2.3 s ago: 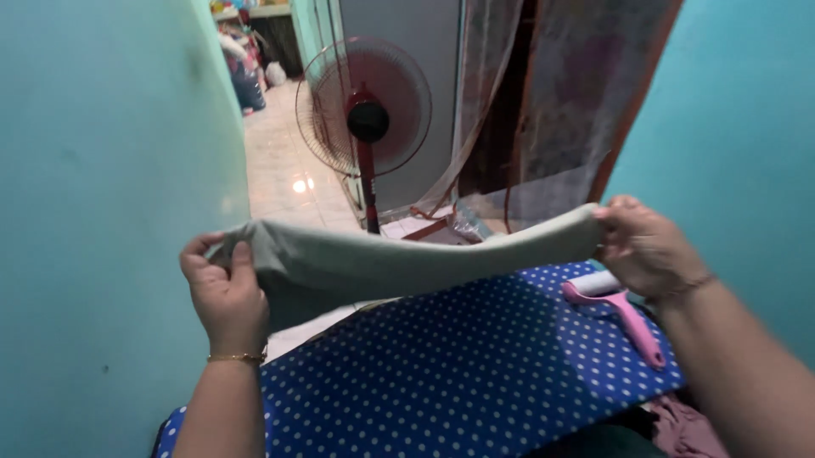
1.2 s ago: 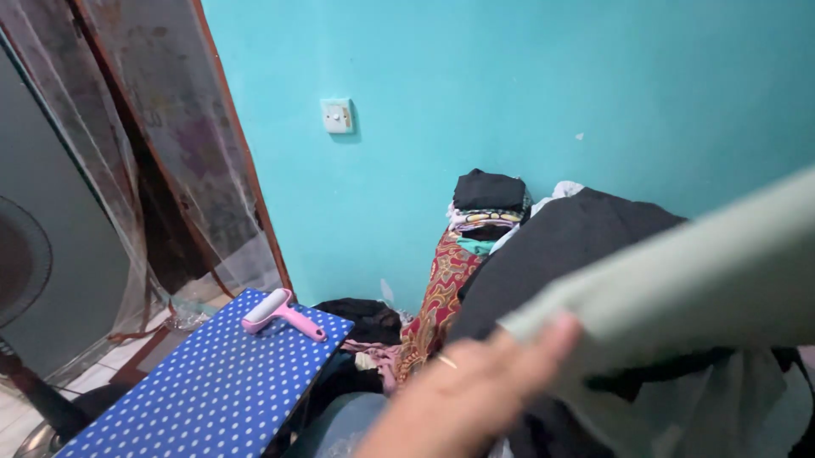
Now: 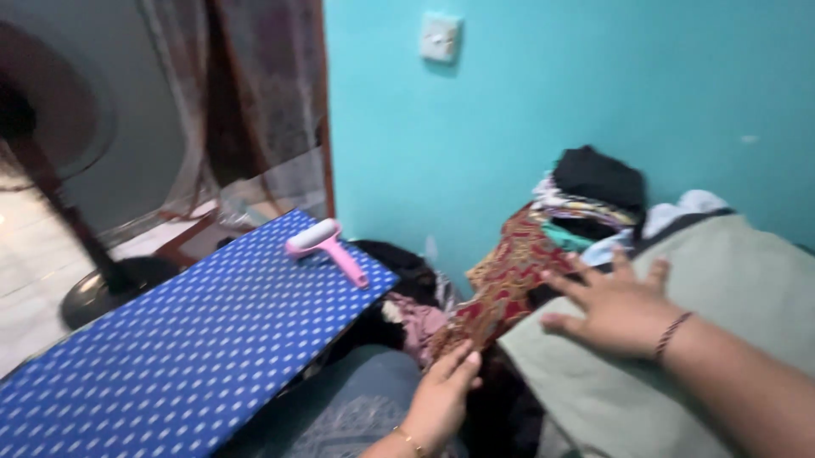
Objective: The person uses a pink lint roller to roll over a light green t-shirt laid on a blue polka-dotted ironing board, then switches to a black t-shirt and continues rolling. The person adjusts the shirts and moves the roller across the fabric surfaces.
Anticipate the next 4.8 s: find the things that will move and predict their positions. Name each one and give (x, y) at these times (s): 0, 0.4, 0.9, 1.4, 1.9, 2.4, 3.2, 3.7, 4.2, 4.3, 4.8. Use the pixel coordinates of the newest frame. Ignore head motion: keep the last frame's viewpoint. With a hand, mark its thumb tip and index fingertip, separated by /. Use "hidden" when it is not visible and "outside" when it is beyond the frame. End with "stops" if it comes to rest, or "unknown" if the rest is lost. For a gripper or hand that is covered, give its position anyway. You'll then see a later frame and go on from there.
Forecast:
light green t-shirt: (681, 350) (609, 374) hidden hidden hidden hidden hidden hidden hidden hidden hidden
black strappy top: hidden hidden hidden hidden (438, 328) (435, 248) (123, 425) outside outside outside outside
left hand: (473, 360)/(474, 346) (440, 355)/(439, 341) (299, 315)/(297, 302) (294, 326)/(294, 316) (293, 330)/(293, 322) (294, 331)/(294, 324) outside outside outside outside outside
right hand: (538, 327)/(542, 272) (410, 269)/(404, 217) (390, 290)/(399, 298) (396, 308)/(402, 310) (451, 323)/(447, 332) (469, 243)/(472, 237) (171, 326)/(152, 304) (232, 270)/(238, 251) (225, 264)/(226, 249) (234, 266)/(226, 247) (249, 283)/(250, 241)

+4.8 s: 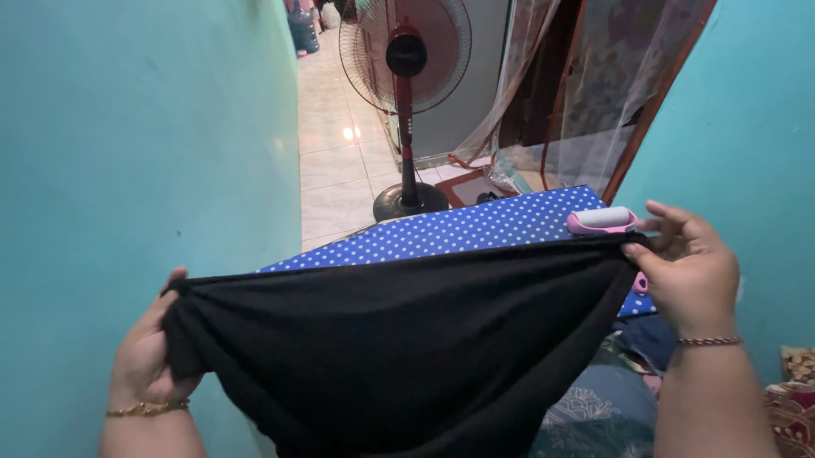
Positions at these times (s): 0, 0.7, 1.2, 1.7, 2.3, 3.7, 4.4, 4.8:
black strappy top: (407, 350) (420, 239) (434, 348) (427, 341) (427, 335) (416, 279) (410, 262) (416, 269)
left hand: (174, 287)/(184, 270) (275, 221)/(277, 203) (304, 422)/(285, 455) (290, 356)/(278, 348) (295, 282)/(285, 289) (259, 219)/(257, 207) (316, 270)/(277, 257) (277, 321)/(265, 323)
right hand: (626, 243)/(645, 207) (606, 208)/(614, 196) (598, 367)/(593, 382) (551, 317)/(551, 308) (524, 255)/(535, 253) (554, 178)/(562, 183) (483, 203)/(495, 190) (564, 258)/(570, 266)

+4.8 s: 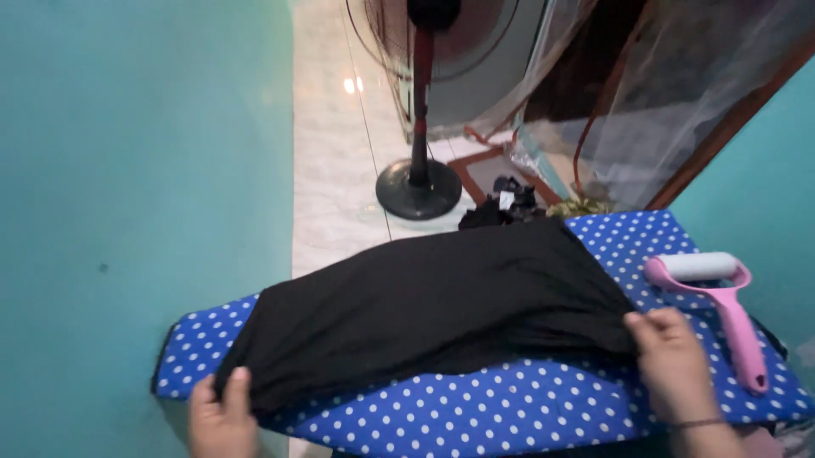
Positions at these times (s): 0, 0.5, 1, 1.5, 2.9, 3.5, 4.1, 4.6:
black strappy top: (433, 312) (429, 335) (425, 363) (434, 384) (407, 360) stops
pink lint roller: (717, 293) (717, 293) (717, 293) (717, 293) (313, 297) (359, 281) (342, 280) (314, 288)
left hand: (248, 373)/(233, 371) (224, 420)/(215, 433) outside outside (256, 299)/(244, 304) (250, 292)/(242, 296) (249, 295)/(244, 298) (258, 294)/(241, 296)
right hand: (633, 313)/(639, 322) (664, 370)/(681, 364) (673, 410)/(693, 394) (683, 427)/(693, 402) (342, 296)/(325, 284) (386, 276)/(371, 269) (369, 274)/(348, 268) (344, 284)/(325, 276)

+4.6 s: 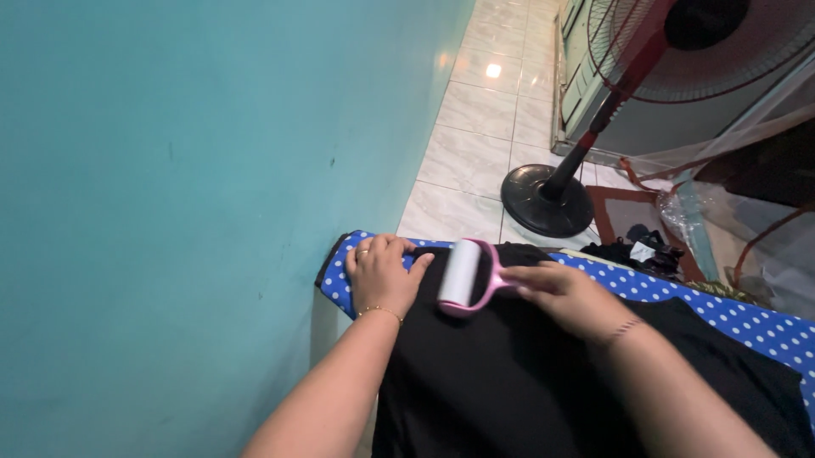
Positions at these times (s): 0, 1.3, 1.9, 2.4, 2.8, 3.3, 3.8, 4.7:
pink lint roller: (484, 279) (491, 284) (616, 336) (565, 315) (719, 424) (641, 330) (663, 357) (700, 341)
left hand: (430, 257)/(411, 251) (416, 255)/(403, 253) (419, 256)/(406, 254) (418, 256)/(404, 254) (415, 256)/(402, 253) (410, 253)/(397, 249) stops
right hand: (522, 292)/(502, 273) (529, 304)/(513, 282) (661, 354)/(643, 334) (605, 340)/(589, 316) outside/(765, 439) (667, 369)/(664, 341) (690, 399)/(688, 369) (731, 379)/(725, 353)

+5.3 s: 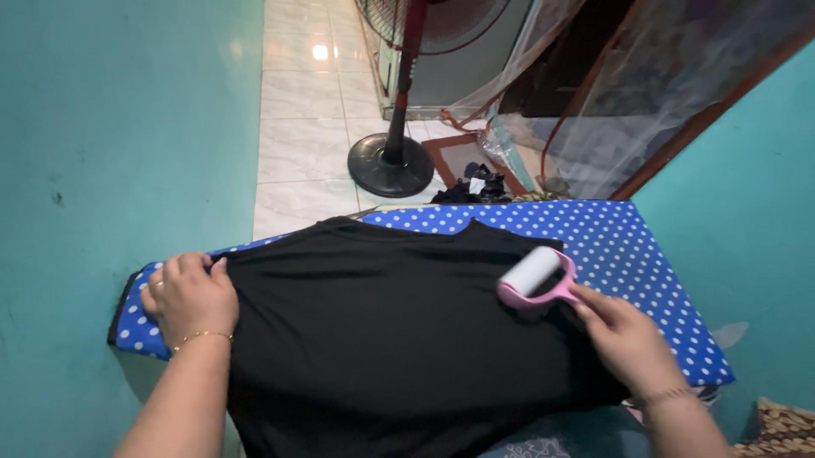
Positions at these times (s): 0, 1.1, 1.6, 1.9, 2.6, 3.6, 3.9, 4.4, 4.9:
pink lint roller: (550, 286) (523, 255) (603, 327) (544, 269) (514, 298) (330, 286) (252, 297) (257, 297) (383, 284)
left hand: (222, 263)/(206, 264) (221, 263)/(205, 263) (219, 259)/(203, 259) (220, 261)/(205, 262) (189, 263)/(151, 255) (210, 304)/(215, 282) (216, 265)/(210, 275) (220, 273)/(208, 278) (222, 270)/(208, 279)
right hand: (578, 309)/(572, 290) (548, 280)/(544, 260) (635, 355)/(629, 331) (569, 298)/(566, 278) (553, 312)/(544, 293) (361, 287)/(347, 272) (284, 304)/(272, 285) (289, 303)/(276, 281) (403, 286)/(396, 274)

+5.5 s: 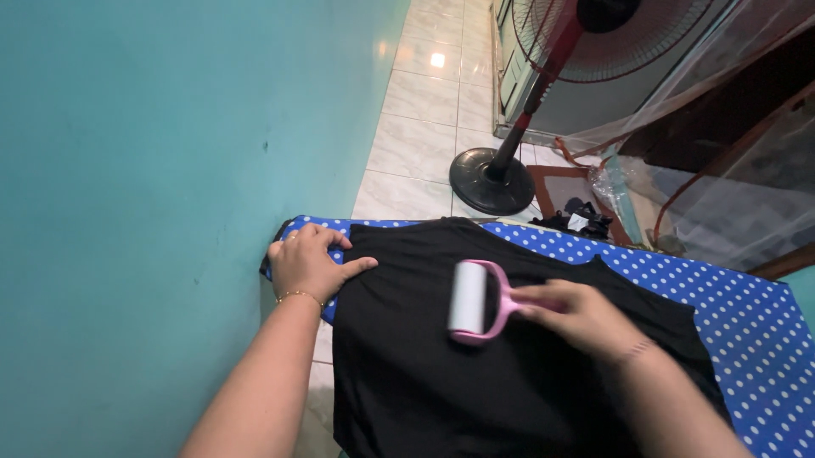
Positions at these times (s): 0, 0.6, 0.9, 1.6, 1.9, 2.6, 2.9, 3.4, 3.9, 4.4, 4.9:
pink lint roller: (492, 302) (452, 291) (577, 327) (570, 323) (600, 335) (650, 354) (584, 327) (706, 378) (658, 351) (679, 360) (763, 378)
right hand: (522, 313)/(511, 295) (480, 306)/(471, 285) (607, 338)/(597, 320) (602, 337)/(590, 318) (635, 348)/(625, 330) (683, 367)/(674, 350) (620, 345)/(610, 324) (760, 393)/(739, 379) (700, 372)/(688, 352) (722, 386)/(712, 366) (804, 410)/(797, 392)

